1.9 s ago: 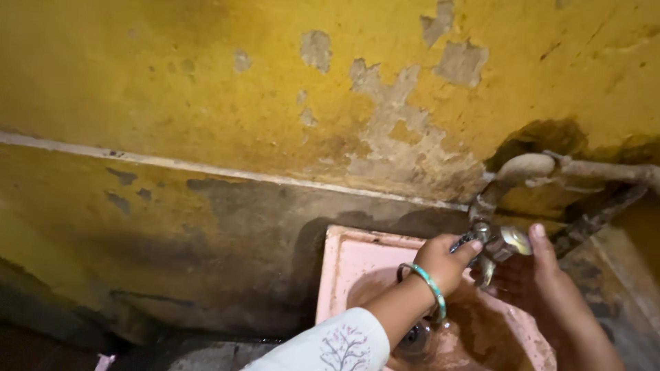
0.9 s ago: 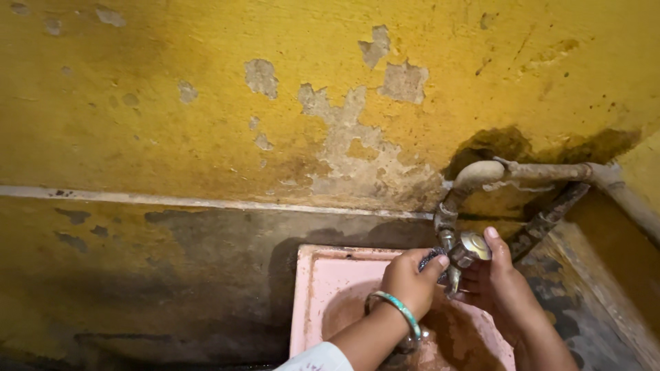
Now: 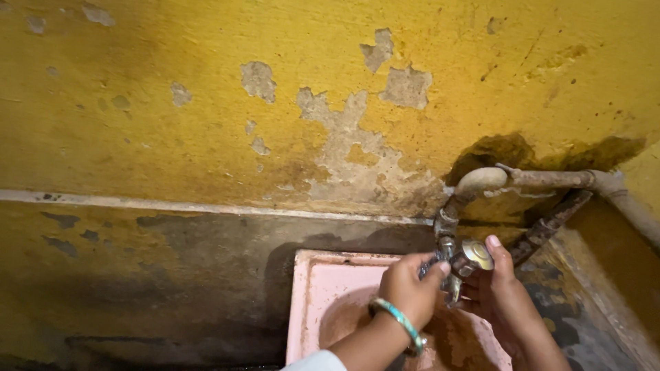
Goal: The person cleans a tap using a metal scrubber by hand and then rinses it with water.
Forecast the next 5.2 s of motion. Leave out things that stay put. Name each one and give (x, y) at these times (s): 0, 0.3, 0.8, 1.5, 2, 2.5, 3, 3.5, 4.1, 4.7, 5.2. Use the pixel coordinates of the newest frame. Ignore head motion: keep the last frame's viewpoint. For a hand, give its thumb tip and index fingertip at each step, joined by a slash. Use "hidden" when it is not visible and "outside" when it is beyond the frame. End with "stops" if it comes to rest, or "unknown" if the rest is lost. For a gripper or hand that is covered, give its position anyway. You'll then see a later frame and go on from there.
steel wool scrubber: (431, 267) (419, 260) (439, 275) (438, 258) (438, 256) (436, 259) (438, 263) (443, 266) (440, 260) (439, 254) (441, 261)
left hand: (446, 267)/(439, 263) (427, 255)/(427, 254) (446, 273)/(435, 266) (441, 254)/(440, 257) (442, 253)/(443, 255) (443, 255)/(442, 258) (443, 255)/(444, 255) (444, 253)/(438, 258) (446, 256)/(441, 257) (450, 259)/(433, 257) (445, 253)/(439, 258)
right hand: (492, 240)/(448, 268) (492, 238)/(449, 263) (491, 241)/(452, 264) (492, 241)/(454, 264) (492, 239)/(454, 258) (493, 237)/(454, 257) (491, 238)/(451, 251) (496, 241)/(454, 259) (492, 241)/(449, 257) (495, 247)/(456, 260) (493, 242)/(454, 253)

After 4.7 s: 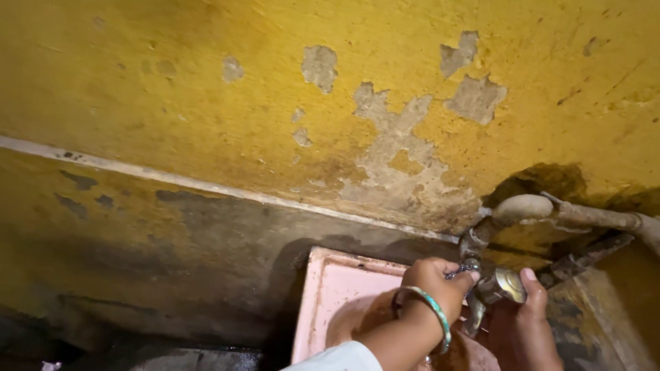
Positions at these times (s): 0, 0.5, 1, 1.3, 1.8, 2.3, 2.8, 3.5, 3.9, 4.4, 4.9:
steel wool scrubber: (462, 272) (461, 279) (458, 288) (444, 288) (456, 296) (455, 284) (458, 289) (475, 289) (468, 289) (452, 281) (464, 284)
left hand: (475, 279)/(453, 274) (468, 271)/(459, 276) (458, 272)/(459, 287) (446, 273)/(438, 282) (458, 279)/(455, 287) (463, 279)/(461, 281) (478, 285)/(465, 273) (481, 300)/(469, 283) (483, 289)/(470, 278) (472, 284)/(456, 274) (478, 293)/(457, 278)
right hand: (523, 274)/(476, 280) (522, 269)/(476, 272) (525, 269)/(478, 271) (525, 277)/(483, 280) (472, 311)/(465, 290) (529, 266)/(499, 261) (517, 261)/(491, 267) (517, 263)/(491, 266) (520, 265)/(497, 269) (521, 266)/(497, 272) (522, 269)/(495, 275)

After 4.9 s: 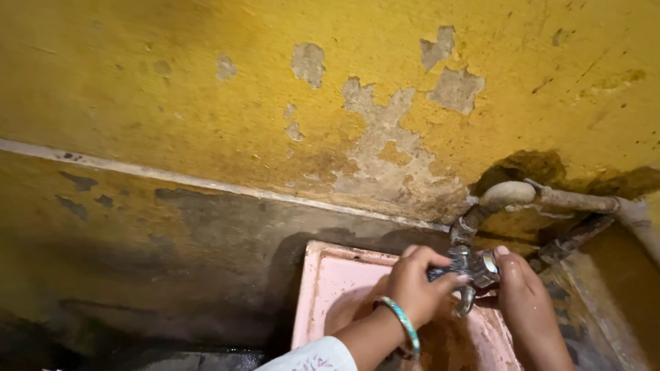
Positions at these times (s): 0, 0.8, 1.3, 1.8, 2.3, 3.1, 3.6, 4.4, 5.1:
steel wool scrubber: (450, 271) (472, 269) (468, 278) (498, 304) (480, 302) (474, 299) (468, 302) (489, 309) (460, 311)
left hand: (464, 280)/(444, 266) (485, 282)/(462, 267) (485, 287)/(451, 279) (473, 287)/(466, 259) (477, 284)/(477, 260) (475, 281)/(471, 261) (476, 280)/(470, 262) (469, 261)/(460, 253) (501, 271)/(477, 249)
right hand: (505, 255)/(481, 262) (504, 251)/(483, 261) (496, 301)/(509, 286) (514, 320)/(517, 310) (485, 306)/(485, 302) (489, 304)/(483, 294) (479, 306)/(478, 298) (507, 309)/(495, 298) (456, 322)/(460, 307)

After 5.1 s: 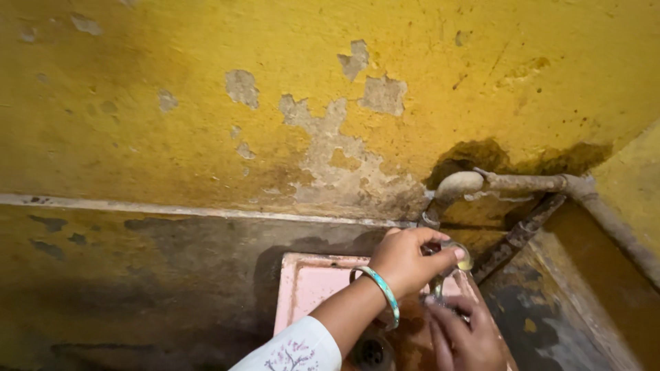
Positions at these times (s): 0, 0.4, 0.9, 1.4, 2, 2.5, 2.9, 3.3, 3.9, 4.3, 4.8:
steel wool scrubber: (434, 302) (432, 299) (438, 285) (433, 290) (420, 309) (437, 291) (437, 276) (435, 281) (434, 276) (436, 279) (435, 288)
left hand: (461, 257)/(442, 241) (456, 253)/(451, 248) (453, 250)/(450, 250) (451, 252)/(448, 250) (449, 249)/(447, 249) (417, 301)/(425, 292) (402, 284)/(421, 290) (399, 278)/(426, 294) (400, 279)/(418, 288) (395, 264)/(431, 290) (393, 257)/(432, 287)
right hand: (431, 313)/(433, 297) (435, 312)/(432, 296) (441, 301)/(442, 285) (434, 307)/(430, 289) (429, 330)/(427, 315) (440, 303)/(440, 287) (442, 294)/(442, 279) (441, 305)/(440, 292) (439, 300)/(437, 284) (441, 297)/(442, 282) (441, 301)/(438, 287)

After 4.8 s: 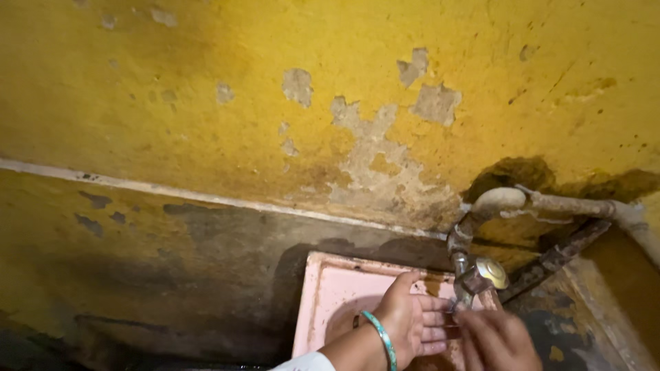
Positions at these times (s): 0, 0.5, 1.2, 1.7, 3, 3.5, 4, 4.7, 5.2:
steel wool scrubber: (460, 308) (462, 301) (457, 310) (462, 296) (472, 307) (471, 300) (469, 300) (471, 309) (472, 304)
left hand: (417, 271)/(454, 307) (430, 283)/(445, 306) (439, 278)/(457, 299) (429, 267)/(453, 304) (463, 304)/(459, 308) (458, 300)/(456, 303) (459, 298)/(455, 298) (456, 305)/(454, 303) (460, 301)/(459, 300)
right hand: (465, 322)/(464, 308) (468, 316)/(469, 302) (466, 324)/(466, 310) (470, 310)/(473, 299) (478, 323)/(478, 312) (478, 317)/(481, 303) stops

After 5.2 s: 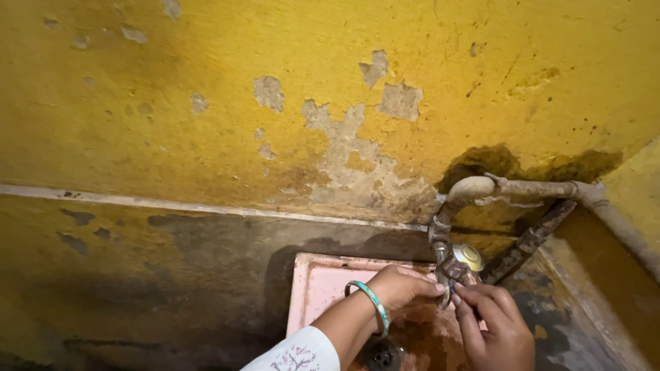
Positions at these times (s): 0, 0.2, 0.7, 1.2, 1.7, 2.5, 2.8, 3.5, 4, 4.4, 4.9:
steel wool scrubber: (453, 290) (452, 295) (451, 292) (452, 290) (455, 301) (449, 318) (452, 294) (444, 297) (453, 298) (444, 308) (448, 303)
left hand: (442, 288)/(442, 288) (441, 288)/(443, 291) (442, 291)/(445, 292) (441, 289)/(444, 292) (442, 292)/(444, 293) (440, 290)/(442, 293) (438, 290)/(441, 293) (420, 252)/(445, 300) stops
right hand: (458, 303)/(461, 291) (456, 311)/(457, 298) (455, 303)/(459, 293) (458, 302)/(461, 291) (458, 310)/(460, 300) (458, 317)/(460, 308) (456, 309)/(461, 291) (450, 308)/(452, 295) (454, 308)/(461, 292) (443, 323)/(443, 309) (443, 317)/(445, 302)

